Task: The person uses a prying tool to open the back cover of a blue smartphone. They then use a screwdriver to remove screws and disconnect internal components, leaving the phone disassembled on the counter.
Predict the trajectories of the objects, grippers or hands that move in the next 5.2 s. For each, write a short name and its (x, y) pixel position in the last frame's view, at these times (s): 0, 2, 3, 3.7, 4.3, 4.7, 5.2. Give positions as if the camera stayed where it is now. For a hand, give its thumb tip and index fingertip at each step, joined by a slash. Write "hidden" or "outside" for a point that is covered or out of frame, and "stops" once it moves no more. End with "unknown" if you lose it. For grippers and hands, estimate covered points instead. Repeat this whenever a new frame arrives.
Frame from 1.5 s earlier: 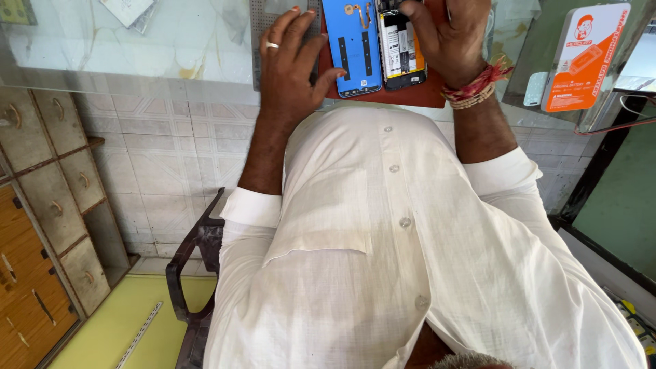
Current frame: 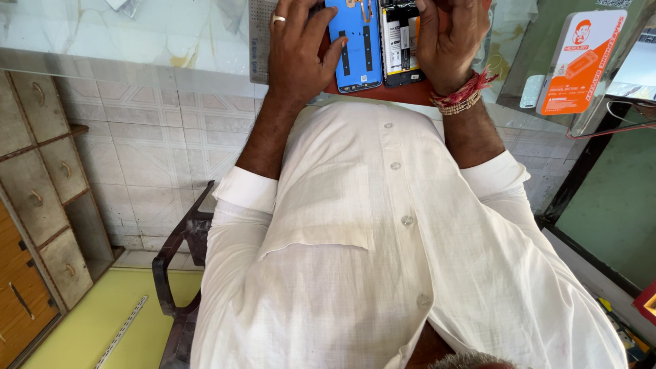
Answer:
small dark screwdriver: hidden hidden hidden outside (395, 20) outside outside
left hand: (344, 39)/(333, 12) (344, 41)/(332, 4) (346, 44)/(332, 4) (346, 44)/(331, 3) (369, 51)/(362, 35) (366, 48)/(359, 45) (362, 50)/(357, 43)

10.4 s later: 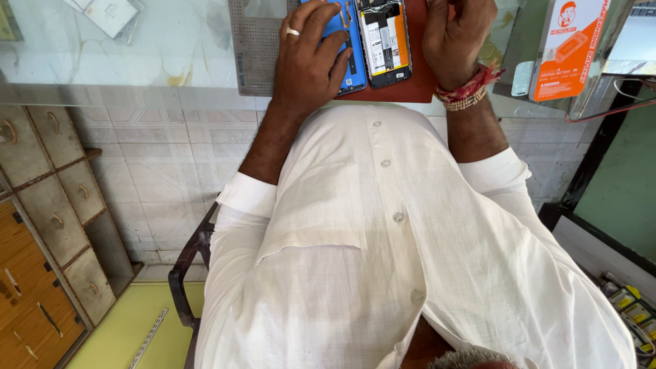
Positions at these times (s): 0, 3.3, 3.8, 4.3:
left hand: (349, 51)/(344, 37) (325, 46)/(310, 26) (324, 44)/(310, 25) (323, 41)/(311, 23)

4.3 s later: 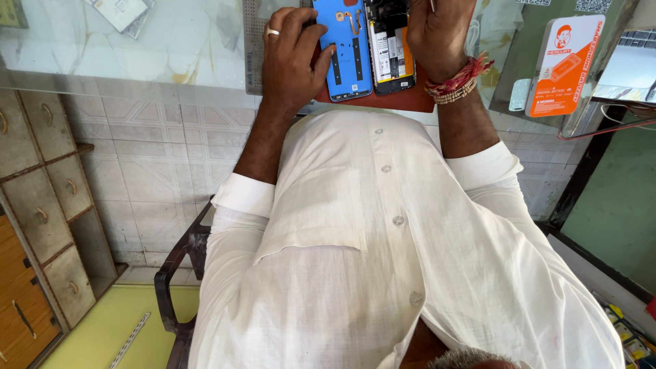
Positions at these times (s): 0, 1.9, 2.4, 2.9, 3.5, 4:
left hand: (333, 49)/(323, 31) (349, 56)/(340, 40) (376, 116)/(367, 69) (385, 108)/(385, 43) (381, 112)/(384, 48) (381, 109)/(379, 47)

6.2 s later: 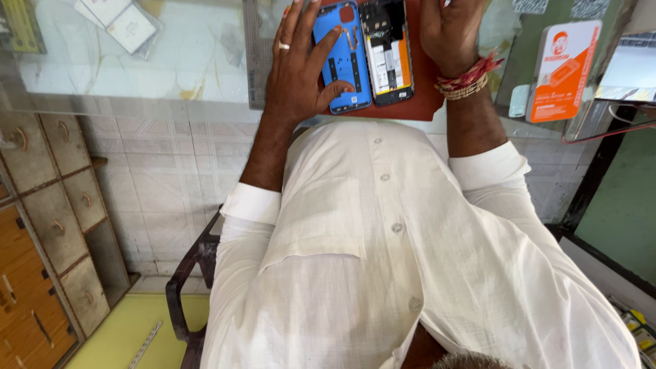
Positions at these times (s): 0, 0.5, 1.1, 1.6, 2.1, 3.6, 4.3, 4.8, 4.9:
left hand: (354, 86)/(337, 25) (358, 87)/(338, 27) (357, 82)/(339, 31) (353, 68)/(349, 60) (354, 69)/(348, 60) (367, 71)/(364, 50) (364, 76)/(362, 48) (394, 86)/(401, 34) (401, 93)/(402, 33)

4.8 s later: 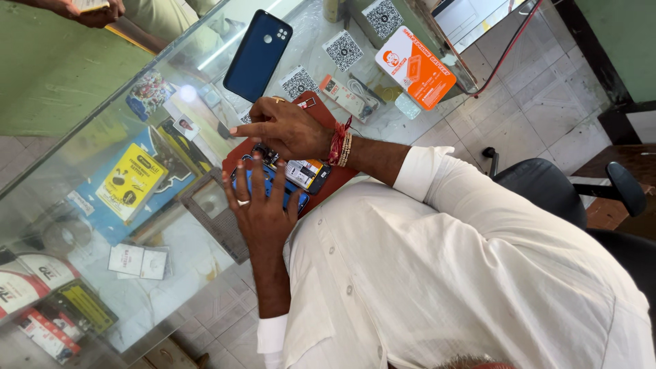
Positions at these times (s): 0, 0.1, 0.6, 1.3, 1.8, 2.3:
left hand: (300, 188)/(274, 164) (302, 193)/(271, 166) (290, 201)/(262, 181) (303, 200)/(272, 169) (290, 185)/(269, 176) (280, 184)/(270, 181)
right hand: (260, 141)/(233, 131) (262, 139)/(231, 131) (257, 146)/(233, 141) (253, 134)/(244, 129) (266, 143)/(251, 132) (259, 140)/(244, 129)

